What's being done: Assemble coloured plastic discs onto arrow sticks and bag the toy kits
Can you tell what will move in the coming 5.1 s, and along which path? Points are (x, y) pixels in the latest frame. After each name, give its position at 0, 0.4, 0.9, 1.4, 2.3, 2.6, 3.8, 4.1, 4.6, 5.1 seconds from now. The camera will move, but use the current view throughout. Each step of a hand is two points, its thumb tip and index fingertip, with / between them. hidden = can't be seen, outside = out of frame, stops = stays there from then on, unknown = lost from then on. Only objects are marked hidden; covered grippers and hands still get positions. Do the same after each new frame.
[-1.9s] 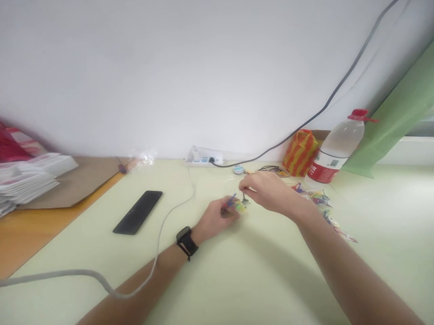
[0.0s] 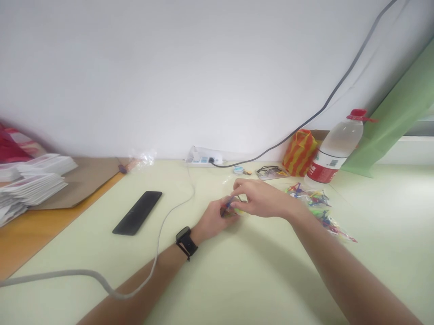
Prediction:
clear plastic toy kit bag: (233, 207) (237, 202) (231, 218) (236, 251) (242, 250) (241, 253) (240, 266) (240, 266) (239, 259) (240, 263)
black arrow spinner: hidden hidden (240, 215) (246, 247) (250, 245) (249, 248) (248, 258) stops
green arrow spinner: hidden hidden (233, 221) (237, 253) (244, 252) (242, 256) (242, 268) stops
blue arrow spinner: hidden hidden (226, 214) (228, 243) (234, 245) (232, 248) (233, 257) stops
white arrow spinner: hidden hidden (229, 230) (231, 267) (241, 267) (238, 270) (238, 284) (238, 285) (235, 278) (237, 281)
left hand: (240, 216)/(237, 211) (240, 207)/(241, 205) (236, 201)/(236, 200) (239, 229)/(236, 223) (229, 216)/(230, 216) (226, 210)/(230, 219) (244, 228)/(242, 230) (242, 228)/(240, 230) (238, 221)/(236, 223) (239, 224)/(236, 227)
right hand: (236, 204)/(232, 207) (237, 190)/(232, 181) (255, 168)/(248, 169) (247, 227)/(252, 234) (255, 220)/(249, 217) (259, 221)/(252, 224) (245, 228)/(247, 237) (246, 228)/(249, 237) (248, 225)/(252, 234) (245, 229)/(247, 232)

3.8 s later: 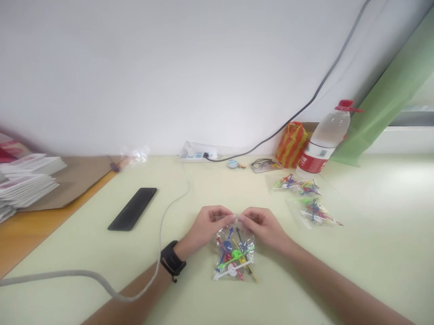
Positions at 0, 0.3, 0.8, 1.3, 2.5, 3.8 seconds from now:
clear plastic toy kit bag: (235, 253) (234, 253) (233, 247) (234, 251) (235, 240) (234, 236)
black arrow spinner: (242, 246) (242, 246) (242, 242) (243, 243) (243, 234) (242, 230)
green arrow spinner: (236, 255) (236, 255) (234, 250) (236, 252) (236, 241) (236, 236)
blue arrow spinner: (228, 246) (227, 246) (225, 242) (227, 243) (227, 234) (227, 230)
white arrow spinner: (232, 269) (232, 270) (230, 264) (231, 267) (232, 254) (231, 248)
left hand: (237, 218)/(236, 220) (236, 218)/(234, 221) (231, 212)/(230, 214) (233, 214)/(231, 218) (227, 212)/(230, 209) (230, 213)/(230, 206)
right hand: (238, 218)/(241, 227) (239, 218)/(243, 227) (241, 215)/(246, 223) (239, 219)/(241, 222) (249, 212)/(242, 211) (244, 214)/(243, 212)

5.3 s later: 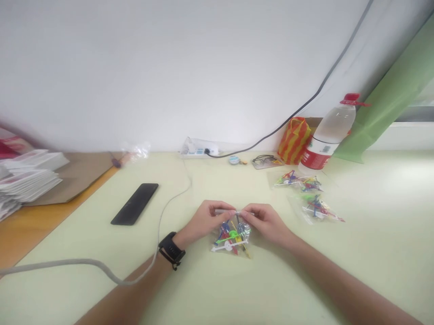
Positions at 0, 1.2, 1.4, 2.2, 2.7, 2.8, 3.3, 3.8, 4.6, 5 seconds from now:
clear plastic toy kit bag: (231, 235) (227, 233) (229, 228) (240, 200) (254, 203) (260, 198) (287, 205) stops
black arrow spinner: (241, 229) hidden hidden hidden hidden hidden hidden (289, 208) stops
white arrow spinner: (228, 246) (224, 242) (226, 237) hidden hidden hidden hidden hidden hidden hidden
left hand: (236, 214)/(236, 213) (235, 213)/(235, 213) (231, 209)/(230, 207) (231, 206)/(232, 204) (223, 201)/(224, 196) (223, 201)/(224, 196) (226, 202)/(231, 202) (239, 216)/(241, 196) unknown
right hand: (240, 214)/(243, 225) (241, 215)/(241, 223) (244, 211)/(246, 220) (253, 214)/(244, 210) (252, 215)/(249, 221) (258, 214)/(255, 218) (253, 208)/(253, 212) (233, 242)/(227, 206) (220, 280)/(211, 249) (219, 272)/(208, 239)

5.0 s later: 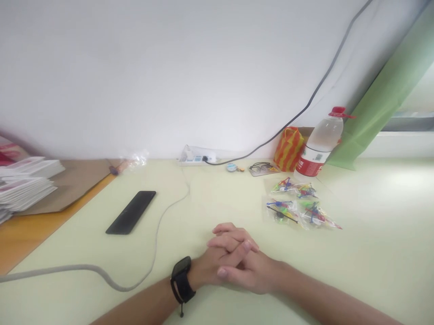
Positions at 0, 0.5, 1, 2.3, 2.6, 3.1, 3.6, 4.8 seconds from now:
left hand: (250, 247)/(260, 254) (250, 246)/(243, 206) (248, 240)/(257, 219) (248, 238)/(252, 228) (242, 230)/(246, 216) (241, 231)/(252, 233) (232, 220)/(232, 235) (216, 226)/(238, 226)
right hand: (217, 281)/(206, 248) (212, 290)/(210, 227) (220, 305)/(212, 229) (216, 297)/(220, 220) (217, 299)/(207, 252) (219, 300)/(222, 299) (240, 231)/(238, 243) (247, 215)/(249, 243)

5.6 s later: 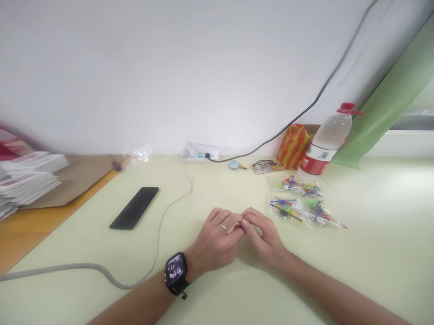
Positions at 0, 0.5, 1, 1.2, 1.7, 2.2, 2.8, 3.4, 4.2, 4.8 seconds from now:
clear plastic toy kit bag: (285, 209) (285, 209) (285, 209) (285, 209) (285, 209) (285, 209) (277, 210) (242, 222) (241, 211) (241, 201)
black arrow spinner: (284, 212) (284, 212) (284, 212) (284, 212) (284, 212) hidden hidden (242, 224) (241, 212) (244, 204)
blue arrow spinner: hidden hidden hidden hidden hidden hidden hidden (236, 212) (234, 205) (230, 203)
white arrow spinner: hidden hidden hidden hidden hidden hidden hidden hidden (248, 199) (247, 190)
left hand: (237, 231)/(242, 238) (246, 238)/(257, 225) (245, 238)/(257, 224) (245, 239)/(257, 224) (245, 240)/(258, 225) (239, 233)/(246, 212) (233, 222)/(234, 204) (230, 215)/(230, 210) (230, 210)/(230, 213) (217, 197)/(222, 195)
right hand: (244, 222)/(240, 235) (235, 228)/(235, 228) (235, 225)/(232, 228) (239, 219)/(236, 229) (236, 221)/(237, 232) (255, 204)/(257, 208) (275, 203)/(280, 205) (255, 210)/(246, 200) (256, 204)/(252, 204) (257, 191)/(246, 189)

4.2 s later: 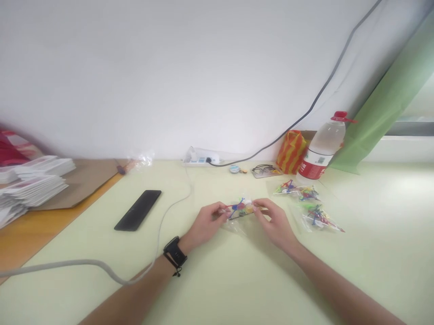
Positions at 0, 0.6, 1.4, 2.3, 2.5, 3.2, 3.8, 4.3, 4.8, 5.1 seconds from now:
clear plastic toy kit bag: (239, 210) (238, 199) (257, 158) (232, 156) hidden hidden hidden hidden hidden hidden
green arrow spinner: hidden hidden (227, 197) (215, 198) (205, 193) (208, 191) (211, 196) stops
red arrow spinner: hidden (237, 196) (233, 199) (233, 199) (233, 199) (233, 199) (233, 199) (229, 196) (220, 194) (219, 200)
blue arrow spinner: (235, 208) (231, 206) (233, 245) stops
white arrow spinner: (247, 201) (245, 192) (243, 198) stops
yellow arrow spinner: hidden (246, 200) (259, 197) (259, 197) (259, 197) (259, 197) hidden hidden hidden hidden
left hand: (231, 212)/(230, 215) (217, 199)/(223, 198) (222, 202)/(221, 195) (219, 200)/(223, 197) (211, 192)/(214, 190) (212, 195)/(204, 185) (214, 200)/(213, 201) (210, 198)/(211, 191) (218, 198)/(221, 194) (221, 205)/(223, 208)
right hand: (255, 206)/(252, 206) (256, 193)/(246, 192) (266, 150)/(265, 147) (241, 162)/(239, 165) (236, 193)/(233, 194) (214, 193)/(211, 193) (224, 193)/(220, 187) (234, 204)/(232, 202) (219, 195)/(220, 195) (229, 194)/(226, 192)

